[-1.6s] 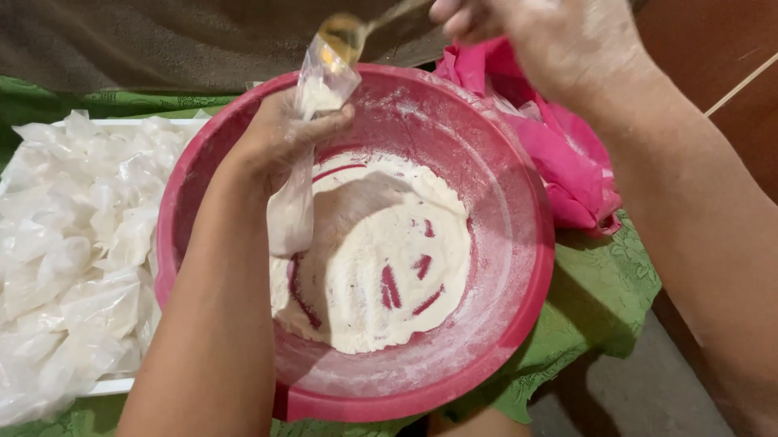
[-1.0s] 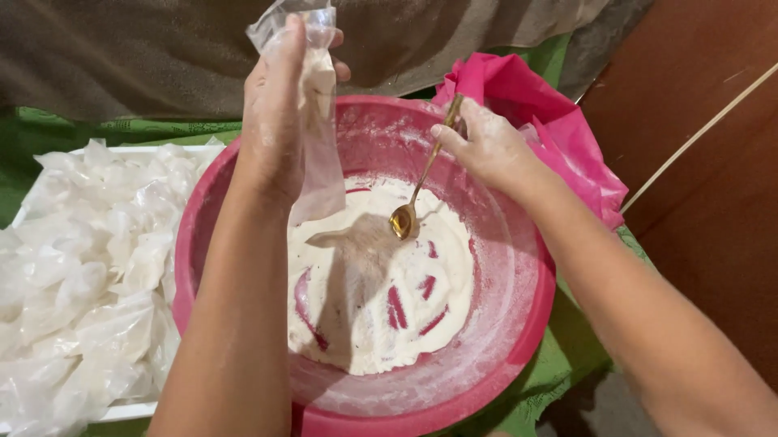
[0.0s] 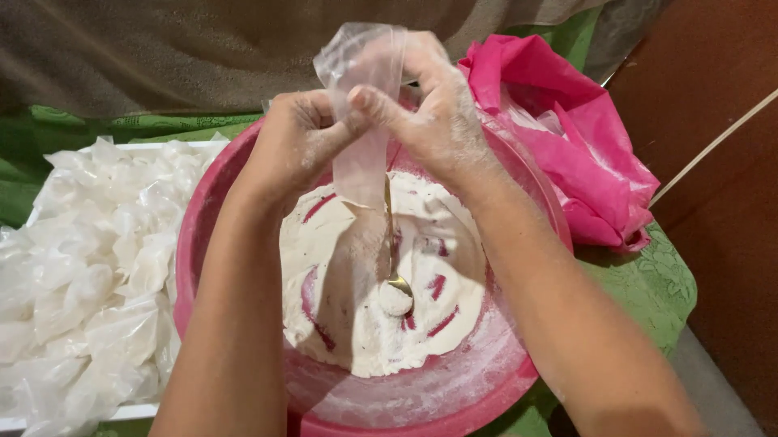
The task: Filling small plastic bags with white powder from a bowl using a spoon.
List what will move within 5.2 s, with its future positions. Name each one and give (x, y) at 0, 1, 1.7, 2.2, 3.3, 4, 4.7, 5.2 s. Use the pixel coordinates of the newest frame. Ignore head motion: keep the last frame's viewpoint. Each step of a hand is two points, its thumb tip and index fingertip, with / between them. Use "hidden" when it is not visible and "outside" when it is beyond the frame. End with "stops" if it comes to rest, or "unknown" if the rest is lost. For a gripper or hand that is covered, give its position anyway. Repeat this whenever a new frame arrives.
small clear plastic bag: (362, 115) (372, 121) (337, 120) (349, 140) (359, 115) hidden hidden hidden
small clear plastic bag: hidden hidden hidden hidden hidden hidden (565, 101) (362, 76)
left hand: (375, 113)/(337, 142) (374, 148)/(358, 157) (311, 85)/(316, 82) (331, 130)/(340, 104) (355, 98)/(355, 117) (159, 237)/(143, 239) (350, 165)/(327, 170) (346, 85)/(354, 96)
right hand: (355, 91)/(363, 86) (404, 68)/(417, 67) (364, 170)/(353, 161) (351, 125)/(349, 109) (386, 91)/(388, 81) (562, 184)/(550, 181) (574, 91)/(581, 75) (363, 169)/(357, 171)

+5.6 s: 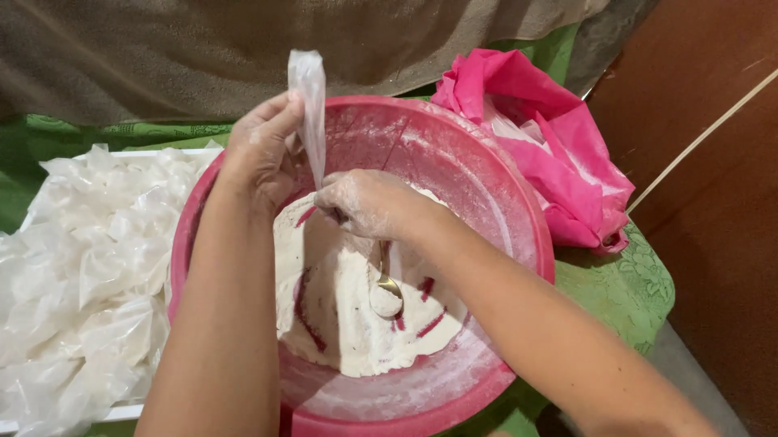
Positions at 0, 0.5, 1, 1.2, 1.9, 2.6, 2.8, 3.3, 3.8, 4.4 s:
gold metal spoon: (384, 261) (384, 261) (384, 257) (384, 247) (386, 192) (379, 139) (349, 161) (338, 180) (417, 100) (400, 106)
small clear plastic bag: (311, 119) (267, 133) (300, 142) (299, 148) (273, 155) (269, 155) (271, 158) (271, 160) (288, 150) (307, 169)
left hand: (305, 100)/(302, 98) (266, 69)/(272, 63) (316, 91)/(316, 98) (313, 79)/(313, 102) (257, 55)/(264, 98) (255, 55)/(273, 101) (256, 58)/(278, 98) (262, 67)/(301, 111) (281, 109)/(290, 159) (312, 115)/(292, 164)
right hand: (342, 227)/(337, 217) (392, 189)/(382, 191) (376, 209)/(379, 183) (391, 221)/(377, 195) (381, 122)/(395, 130) (395, 100)/(386, 123) (367, 128)/(361, 150) (360, 146)/(346, 162) (481, 58)/(456, 76) (457, 50)/(433, 76)

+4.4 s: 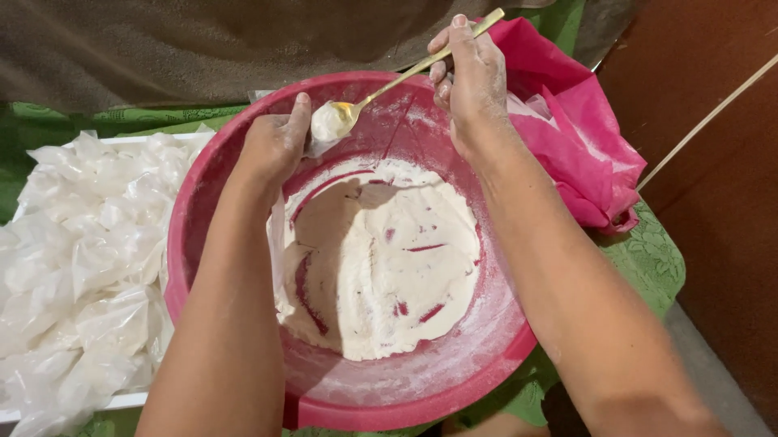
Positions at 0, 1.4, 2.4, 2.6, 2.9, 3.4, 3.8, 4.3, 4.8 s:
gold metal spoon: (399, 80) (337, 152) (372, 84) (417, 46) (392, 131) (340, 198) stops
small clear plastic bag: (304, 152) (287, 171) (292, 182) (290, 170) (287, 145) (330, 120) (383, 126) (366, 98) (348, 79)
left hand: (307, 94)/(288, 147) (287, 70)/(308, 121) (290, 105)/(306, 139) (271, 77)/(300, 105) (222, 29)/(286, 56) (331, 43)/(335, 31) (387, 105)/(399, 97) (361, 54)/(372, 54) (318, 22)/(330, 24)
right hand: (461, 17)/(434, 48) (361, 111)/(349, 131) (417, 38)/(389, 61) (474, 13)/(443, 31) (419, 77)/(419, 88) (385, 50)/(366, 38) (399, 30)/(396, 32) (384, 45)/(380, 17) (347, 168)/(356, 103)

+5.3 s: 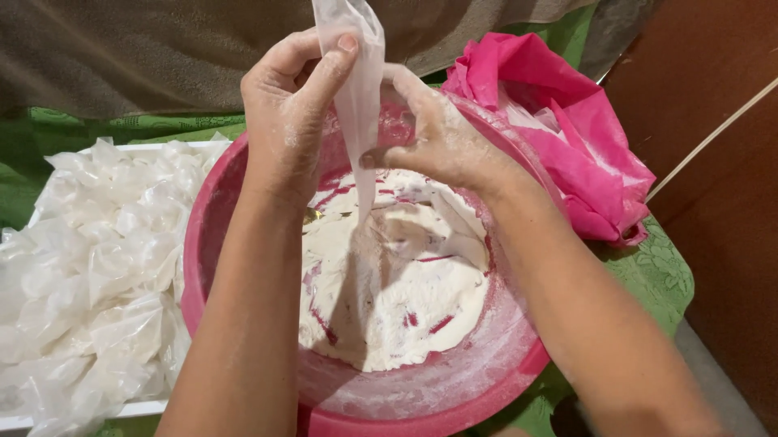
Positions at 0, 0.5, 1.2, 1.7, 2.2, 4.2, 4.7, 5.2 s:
small clear plastic bag: (357, 103) (385, 102) (333, 137) (354, 109) (377, 100) hidden hidden hidden
small clear plastic bag: hidden hidden hidden hidden hidden (538, 102) (556, 8) (314, 118)
left hand: (352, 44)/(359, 40) (393, 108)/(405, 90) (328, 84)/(327, 91) (357, 108)/(344, 93) (380, 116)/(381, 115) (72, 252)/(66, 284) (198, 162)/(203, 170) (288, 66)/(332, 68)
right hand: (355, 157)/(352, 83) (376, 97)/(378, 89) (358, 183)/(360, 178) (366, 116)/(377, 62) (387, 108)/(392, 108) (556, 141)/(568, 128) (526, 76)/(526, 43) (367, 196)/(363, 193)

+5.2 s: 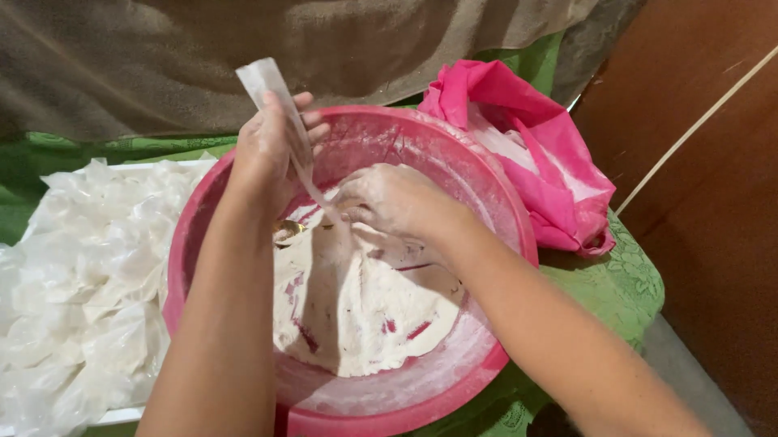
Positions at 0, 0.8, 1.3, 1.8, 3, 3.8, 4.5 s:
gold metal spoon: (322, 226) (322, 226) (322, 226) (322, 226) (348, 226) (363, 167) (364, 156)
small clear plastic bag: (292, 140) (337, 131) (343, 163) (343, 145) (299, 111) (272, 150) (271, 185)
left hand: (266, 94)/(308, 95) (319, 143)/(288, 154) (364, 143)/(340, 167) (363, 159)/(343, 145) (283, 75)/(295, 112) (234, 52)/(243, 120) (269, 111)/(247, 158)
right hand: (342, 210)/(339, 208) (408, 94)/(411, 92) (378, 123)/(373, 119) (357, 151)/(359, 148) (397, 235)/(392, 225) (399, 99)/(389, 119) (433, 99)/(417, 112)

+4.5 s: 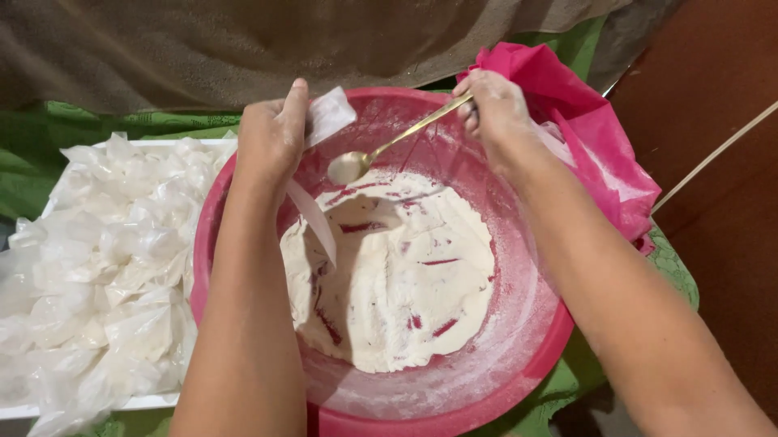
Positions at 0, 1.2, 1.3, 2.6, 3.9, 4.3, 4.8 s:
gold metal spoon: (399, 137) (449, 92) (449, 93) (445, 101) (449, 118) (466, 97) (462, 101)
small clear plastic bag: (301, 164) (318, 169) (319, 169) (318, 180) (320, 182) (320, 194) (327, 188)
left hand: (303, 83)/(278, 133) (335, 107)/(317, 155) (336, 107)/(316, 154) (342, 111)/(311, 152) (355, 151)/(348, 130) (311, 157)/(339, 145) (305, 151)/(336, 134)
right hand: (474, 80)/(456, 92) (545, 44)/(518, 62) (543, 45)/(517, 63) (542, 40)/(515, 63) (529, 45)/(503, 68) (567, 41)/(537, 62) (558, 42)/(526, 63)

